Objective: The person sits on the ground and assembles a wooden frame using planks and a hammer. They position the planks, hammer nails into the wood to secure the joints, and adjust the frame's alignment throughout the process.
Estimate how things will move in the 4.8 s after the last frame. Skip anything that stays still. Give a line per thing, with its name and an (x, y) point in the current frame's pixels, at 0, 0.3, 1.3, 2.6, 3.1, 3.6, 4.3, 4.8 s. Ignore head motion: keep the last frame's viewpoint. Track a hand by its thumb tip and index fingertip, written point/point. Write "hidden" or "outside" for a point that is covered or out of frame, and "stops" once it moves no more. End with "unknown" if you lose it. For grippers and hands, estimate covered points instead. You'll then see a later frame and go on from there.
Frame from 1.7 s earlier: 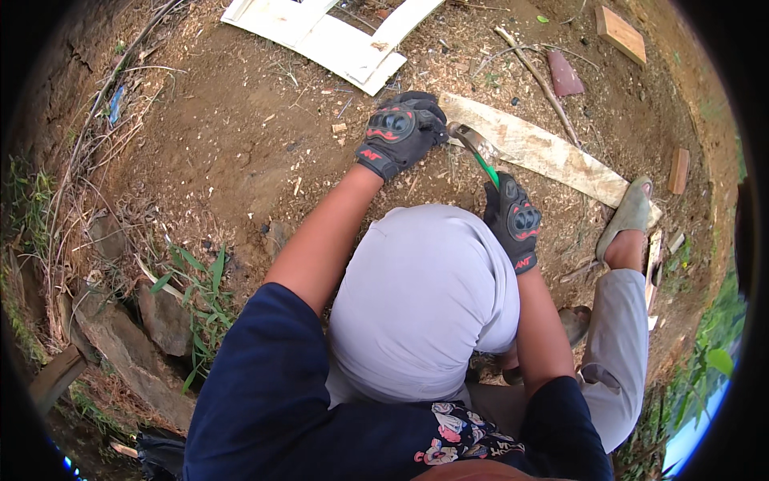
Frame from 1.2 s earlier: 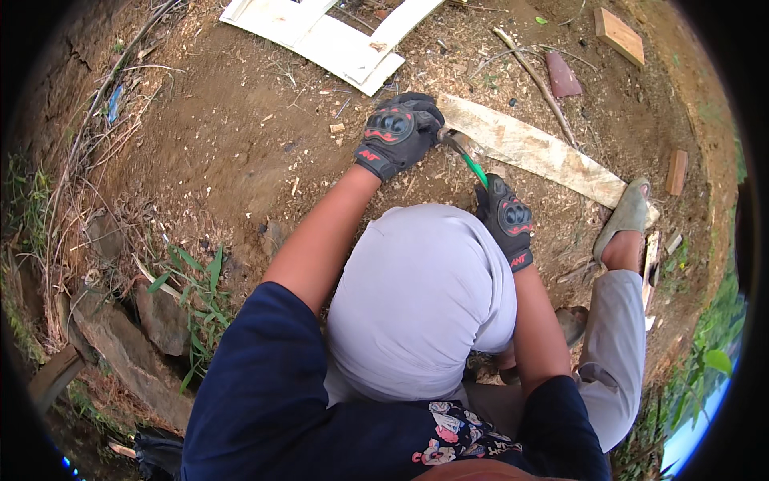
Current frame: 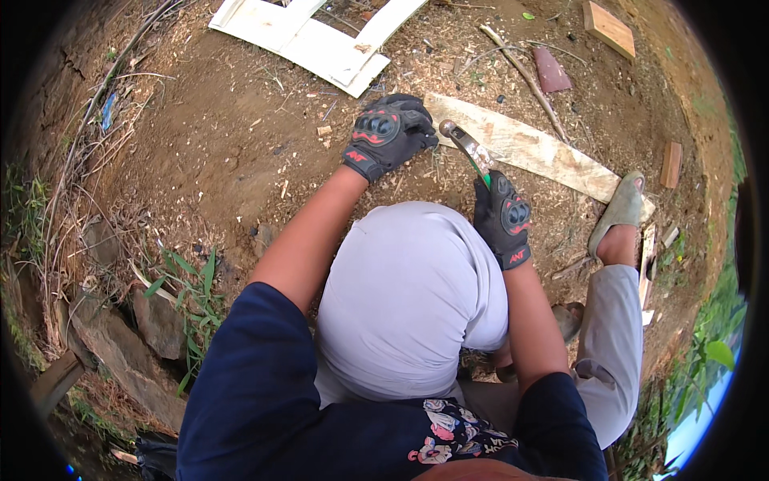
green-handled claw hammer: (484, 176) (469, 181) (572, 252) stops
long pale weathered plank: (543, 152) (543, 152) (554, 156) (566, 157) (604, 172) (576, 174) (581, 173) (570, 152)
thick orange wooden block: (609, 30) (609, 30) (609, 30) (583, 226) (520, 172) stops
left hand: (427, 138)/(424, 132) (424, 135)/(422, 130) (428, 135)/(412, 92) (426, 53)/(420, 66) (515, 69)/(463, 43) (495, 108)/(455, 97) (478, 91)/(442, 71) (442, 60)/(411, 49)
right hand: (480, 184)/(484, 180) (470, 190)/(474, 184) (577, 176)/(585, 177) (567, 209)/(601, 199) (503, 171)/(526, 166) (588, 184)/(583, 173) (589, 189)/(587, 179) (590, 186)/(593, 175)

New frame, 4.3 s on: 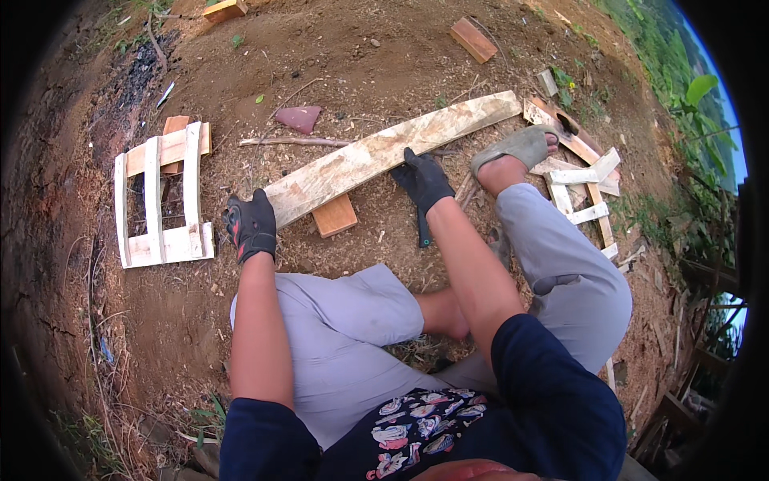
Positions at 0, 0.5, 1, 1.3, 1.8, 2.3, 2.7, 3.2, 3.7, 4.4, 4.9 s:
green-handled claw hammer: (423, 222) (423, 222) (423, 222) (423, 222) (426, 191) (415, 224) (365, 211) (342, 214) (377, 205) (347, 221) (411, 260)
long pale weathered plank: (390, 147) (362, 147) (406, 150) (408, 155) (416, 148) (415, 145) (414, 148) (408, 149) (413, 155) (413, 152) (441, 159)
left hand: (258, 192)/(238, 199) (226, 197)/(215, 203) (301, 176)/(290, 166) (287, 186)/(281, 186) (295, 192)/(291, 192) (309, 198)/(307, 176) (311, 200)/(310, 191) (310, 203)/(304, 186) (313, 216)/(299, 176) (320, 209)/(311, 170) (327, 221)/(310, 174)
right hand: (408, 149)/(404, 142) (395, 151)/(396, 138) (444, 158)/(445, 157) (433, 171)/(442, 182) (431, 201)/(438, 199) (424, 224)/(426, 232) (377, 224)/(382, 228) (362, 235)/(370, 231) (387, 218)/(395, 221) (370, 239)/(376, 235) (425, 237)/(432, 240)

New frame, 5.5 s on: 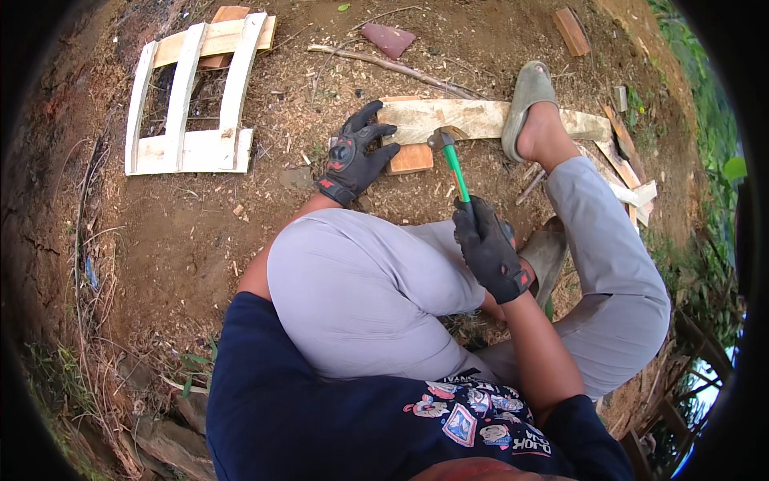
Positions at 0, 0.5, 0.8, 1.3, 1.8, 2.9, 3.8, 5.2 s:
green-handled claw hammer: (461, 184) (435, 170) (435, 173) (427, 175) (450, 172) (440, 170) (424, 170) (492, 198)
left hand: (394, 152)/(393, 128) (398, 148)/(394, 135) (398, 146)/(395, 137) (396, 144)/(394, 136) (395, 145)/(393, 136) (393, 144)/(391, 136) (394, 154)/(389, 114) (266, 104)/(250, 85)
right hand: (462, 217)/(463, 213) (442, 208)/(449, 193) (448, 212)/(450, 204) (445, 210)/(445, 202) (446, 208)/(449, 200) (447, 202)/(450, 198) (443, 198)/(448, 193) (502, 203)/(518, 199)

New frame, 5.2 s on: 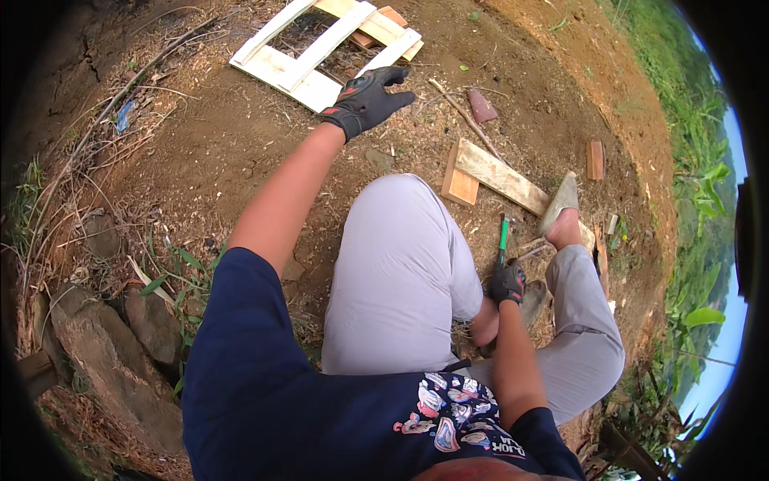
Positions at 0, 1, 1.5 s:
white slatted wooden frame: (327, 43) (311, 51) (356, 55)
left hand: (413, 96)/(400, 76) (259, 60)/(237, 47) (301, 41)/(275, 40)
right hand: (500, 260)/(510, 264) (495, 191)/(497, 162) (488, 189)/(491, 163)

